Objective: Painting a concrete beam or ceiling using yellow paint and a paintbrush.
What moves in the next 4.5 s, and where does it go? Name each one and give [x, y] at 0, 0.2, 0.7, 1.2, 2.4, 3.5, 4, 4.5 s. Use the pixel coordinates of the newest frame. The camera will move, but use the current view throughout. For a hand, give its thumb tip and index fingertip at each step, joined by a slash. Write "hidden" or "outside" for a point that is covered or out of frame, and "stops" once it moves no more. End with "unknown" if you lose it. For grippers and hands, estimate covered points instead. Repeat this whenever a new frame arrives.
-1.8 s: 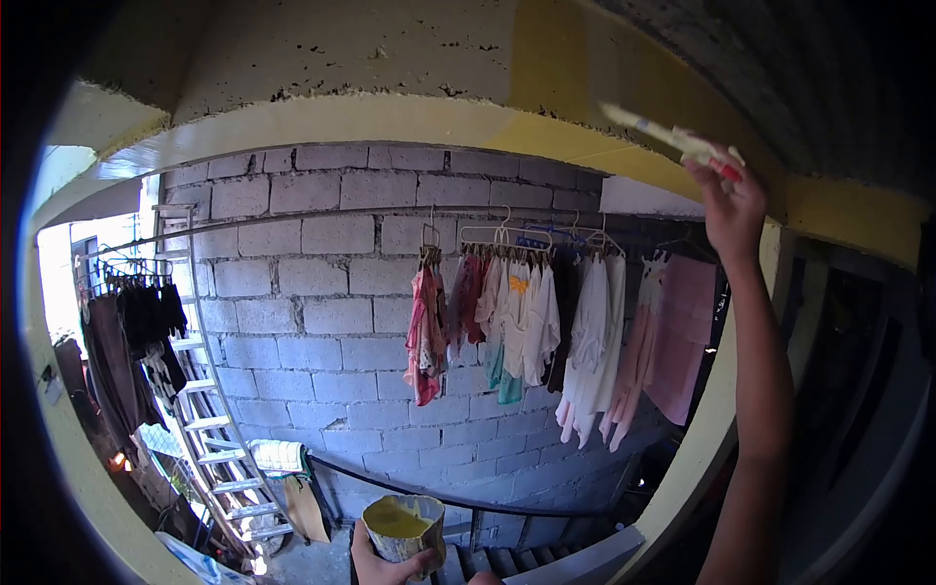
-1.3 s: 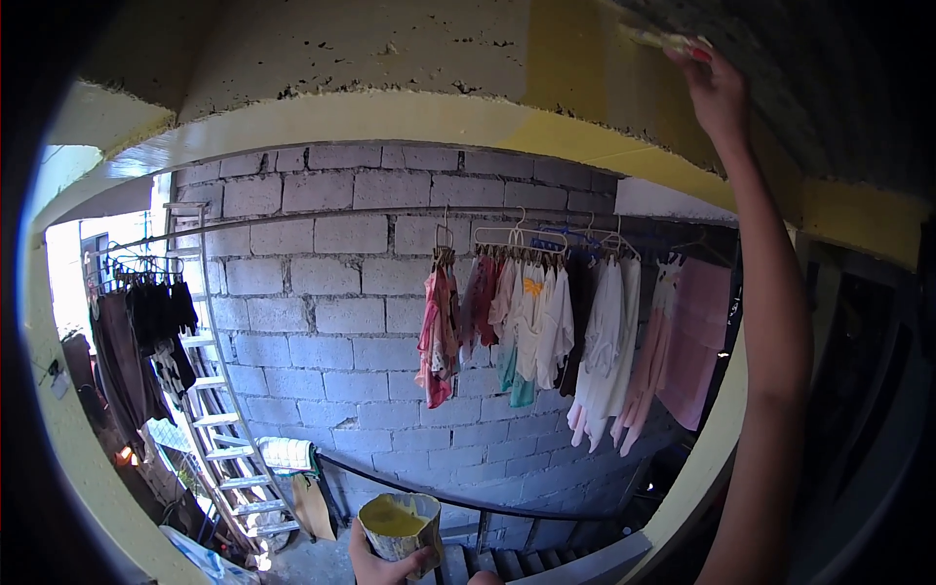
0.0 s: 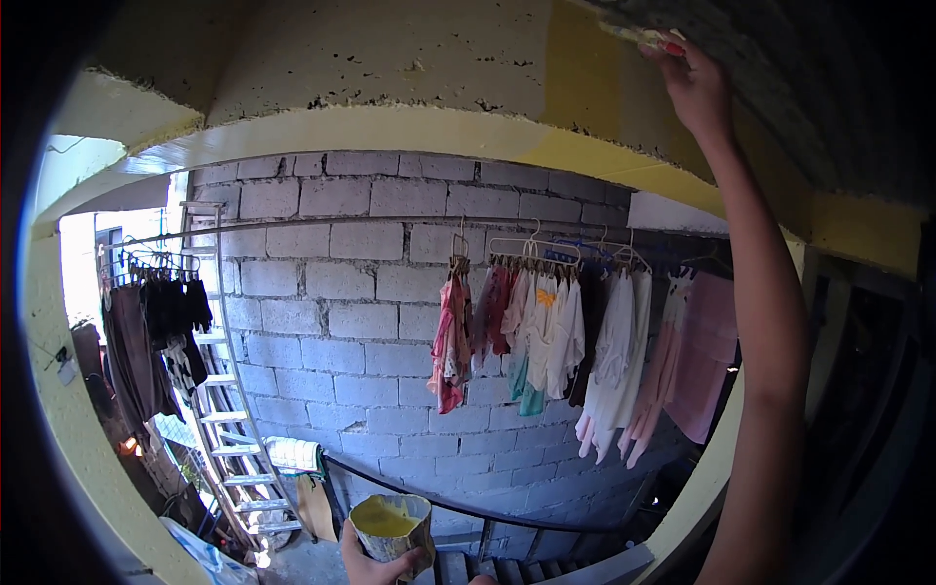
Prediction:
paintbrush with red handle: [646, 37] [653, 71] [660, 156] [654, 37] [642, 150] [633, 17] [602, 35] [604, 132]
left hand: [416, 548]/[379, 512] [418, 550]/[381, 512] [420, 556]/[383, 516] [416, 557]/[376, 521] [414, 555]/[375, 520] [409, 554]/[366, 517] [400, 549]/[357, 517] [410, 561]/[371, 526]
right hand: [653, 46]/[657, 31] [666, 85]/[665, 67] [669, 171]/[670, 150] [669, 54]/[671, 30] [658, 169]/[657, 139] [645, 34]/[657, 12] [615, 46]/[613, 28] [618, 148]/[617, 119]

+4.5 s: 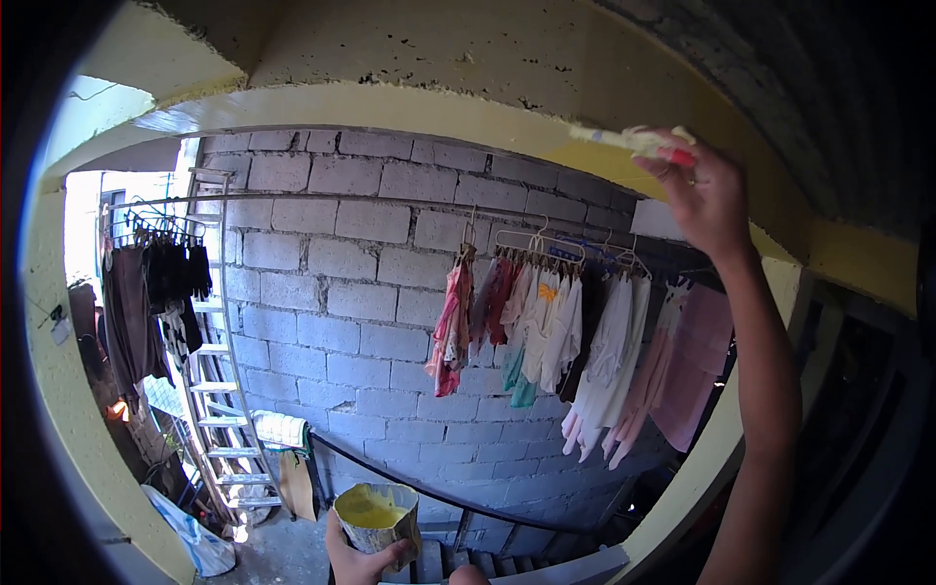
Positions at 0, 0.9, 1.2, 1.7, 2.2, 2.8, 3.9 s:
paintbrush with red handle: [633, 140] [634, 149] [641, 28] [625, 113] [662, 72] [650, 145] [616, 153]
small container of yellow paint: [377, 522] [365, 527] [365, 524] [355, 527] [365, 527] [357, 531] [353, 534]
left hand: [404, 540]/[365, 502] [394, 546]/[351, 505] [392, 542]/[346, 503] [379, 544]/[340, 505] [387, 546]/[346, 504] [384, 549]/[343, 511] [378, 553]/[334, 515]
right hand: [644, 156]/[646, 130] [654, 167]/[651, 138] [654, 42]/[654, 21] [642, 129]/[633, 106] [669, 93]/[666, 68] [666, 163]/[664, 139] [630, 175]/[621, 151]

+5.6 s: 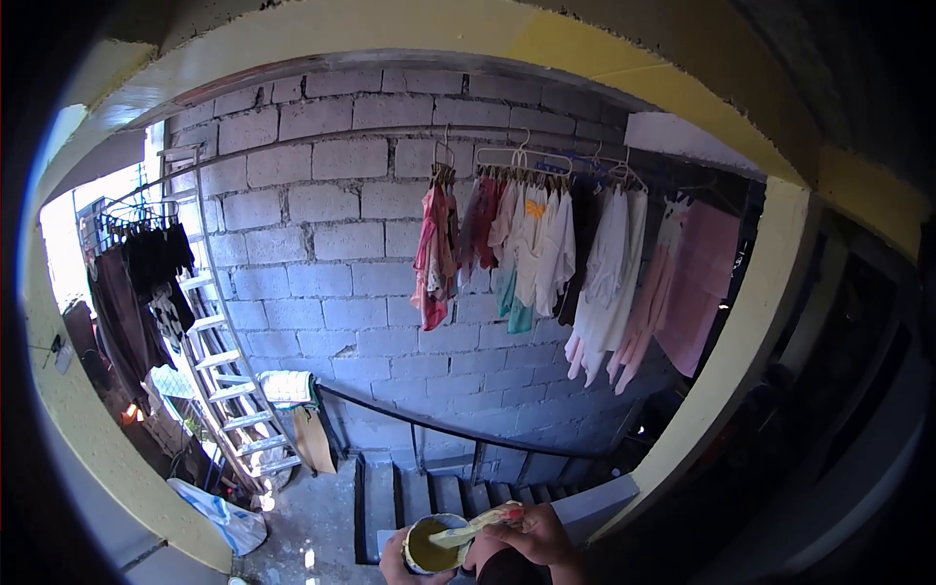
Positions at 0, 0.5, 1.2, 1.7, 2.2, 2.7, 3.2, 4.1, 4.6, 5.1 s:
paintbrush with red handle: [475, 526] [472, 527] [464, 539] [428, 546] [468, 545] [498, 535] [500, 533] [486, 511] [473, 502] [490, 504]
small container of yellow paint: [436, 546] [437, 551] [421, 556] [352, 532] [397, 535] [436, 528] [449, 527] [451, 504] [436, 490] [453, 500]
left hand: [456, 555]/[415, 531] [454, 562]/[415, 532] [447, 575]/[407, 536] [389, 553]/[325, 508] [430, 559]/[375, 506] [437, 531]/[423, 503] [464, 549]/[434, 504] [467, 527]/[435, 488] [455, 514]/[419, 473] [467, 524]/[431, 481]
right hand: [489, 526]/[487, 515] [490, 527]/[486, 516] [482, 555]/[480, 532] [435, 563]/[440, 545] [478, 555]/[491, 525] [518, 544]/[524, 525] [529, 541]/[527, 518] [511, 524]/[514, 492] [506, 521]/[507, 493] [503, 520]/[510, 491]

